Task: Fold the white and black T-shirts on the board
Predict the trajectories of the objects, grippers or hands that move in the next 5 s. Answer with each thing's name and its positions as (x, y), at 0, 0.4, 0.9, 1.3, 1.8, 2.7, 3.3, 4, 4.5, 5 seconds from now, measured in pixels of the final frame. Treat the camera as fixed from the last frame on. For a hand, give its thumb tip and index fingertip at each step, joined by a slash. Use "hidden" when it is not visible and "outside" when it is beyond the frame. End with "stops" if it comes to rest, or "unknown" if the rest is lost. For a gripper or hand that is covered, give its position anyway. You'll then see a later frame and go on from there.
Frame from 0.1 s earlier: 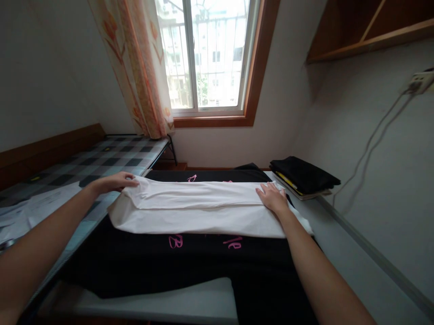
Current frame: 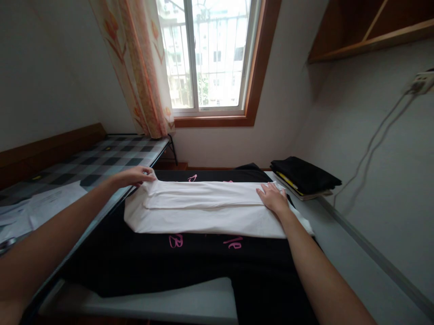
white T-shirt: (209, 208) (215, 208) (217, 208) stops
right hand: (258, 189)/(261, 185) (258, 190)/(261, 186) (258, 190)/(260, 186) (258, 190)/(260, 186) (254, 188)/(257, 184) (238, 195)/(240, 185) (238, 195)/(240, 185) (269, 193)/(273, 189) (276, 197)/(287, 204) unknown

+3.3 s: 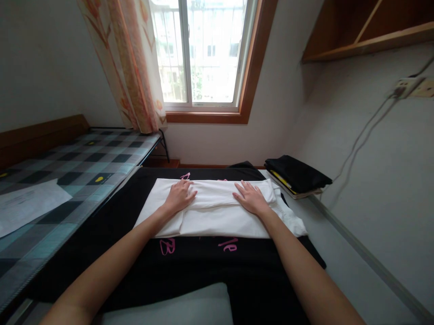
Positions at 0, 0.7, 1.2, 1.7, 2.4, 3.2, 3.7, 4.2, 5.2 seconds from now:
white T-shirt: (214, 208) (215, 207) (214, 206) (214, 207) (213, 207) (197, 202) (195, 204) (193, 202) (195, 206)
left hand: (195, 191)/(194, 185) (195, 195)/(195, 189) (194, 195)/(195, 189) (194, 195)/(195, 189) (194, 195)/(195, 189) (216, 235)/(218, 221) (211, 227)/(217, 226) (206, 224)/(205, 225) (194, 199)/(190, 202)
right hand: (233, 193)/(235, 184) (264, 192)/(267, 187) (270, 196)/(281, 203) unknown

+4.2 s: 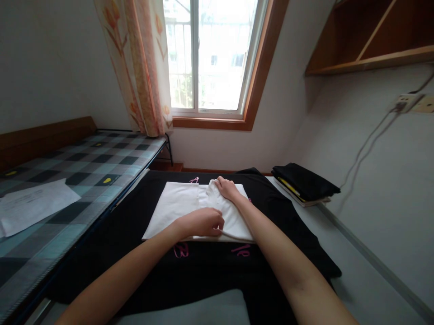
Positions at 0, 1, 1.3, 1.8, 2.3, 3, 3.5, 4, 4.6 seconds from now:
left hand: (219, 229)/(218, 230) (205, 203)/(200, 207) (221, 236)/(217, 227) (215, 237)/(219, 234) (219, 232)/(213, 229) (203, 216)/(198, 218) (213, 195)/(208, 188) (206, 196)/(202, 191) (179, 195)/(170, 192)
right hand: (215, 181)/(217, 183) (215, 183)/(216, 184) (214, 183)/(217, 185) (214, 180)/(214, 183) (212, 182)/(211, 181) (202, 183)/(205, 184) (225, 179)/(226, 180) (236, 194)/(243, 200) (239, 196)/(242, 191)

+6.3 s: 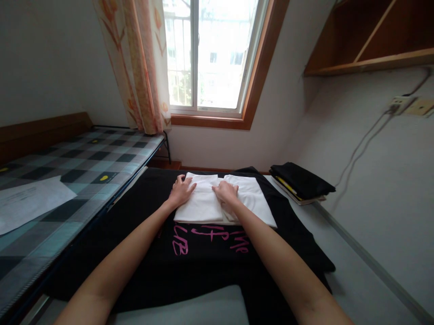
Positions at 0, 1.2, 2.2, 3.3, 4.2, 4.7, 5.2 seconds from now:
white T-shirt: (223, 200) (224, 200) (224, 199) (225, 199) (224, 199) (225, 199) (204, 198)
left hand: (195, 184)/(192, 179) (202, 199)/(200, 187) (225, 226)/(234, 208) (224, 228)/(228, 213) (226, 219)/(231, 219) (228, 217)/(235, 214) (197, 176)/(198, 181)
right hand: (214, 187)/(218, 189) (206, 193)/(211, 185) (258, 191)/(261, 194) (253, 190)/(255, 192) (255, 196)/(255, 193) (256, 192)/(255, 191) (218, 173)/(217, 167)

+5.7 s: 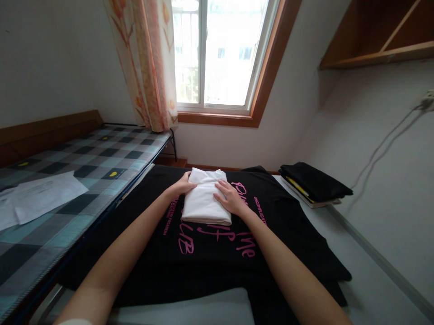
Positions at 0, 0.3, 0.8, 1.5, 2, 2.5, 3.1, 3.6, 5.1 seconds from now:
white T-shirt: (207, 197) (206, 197) (207, 197) (206, 197) (221, 188) (229, 186) stops
left hand: (199, 186)/(194, 174) (198, 183)/(196, 170) (197, 179)/(196, 174) (191, 179)/(188, 167) (203, 184)/(198, 179) (203, 183)/(198, 178) (210, 206)/(211, 200) (203, 203)/(209, 200) (208, 201)/(212, 198)
right hand: (214, 194)/(213, 185) (211, 197)/(209, 187) (224, 185)/(226, 183) (220, 205)/(219, 185) (243, 180)/(248, 178) (246, 176)/(253, 166) (224, 191)/(226, 180) (218, 207)/(217, 185) (224, 202)/(219, 190)

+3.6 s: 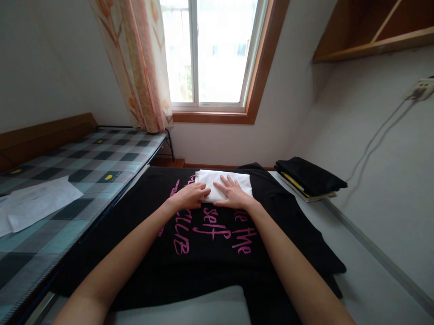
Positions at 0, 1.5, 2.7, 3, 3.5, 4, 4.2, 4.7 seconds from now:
left hand: (198, 202)/(205, 199) (203, 200)/(207, 197) (206, 194)/(207, 195) (204, 193)/(205, 192) (202, 171)/(199, 178) (198, 170)/(198, 176) stops
right hand: (214, 206)/(213, 183) (220, 200)/(214, 189) (219, 186)/(225, 177) (233, 182)/(238, 176) (246, 177)/(243, 175) (242, 182)/(240, 177) (241, 179)/(240, 174) (236, 185)/(236, 177)

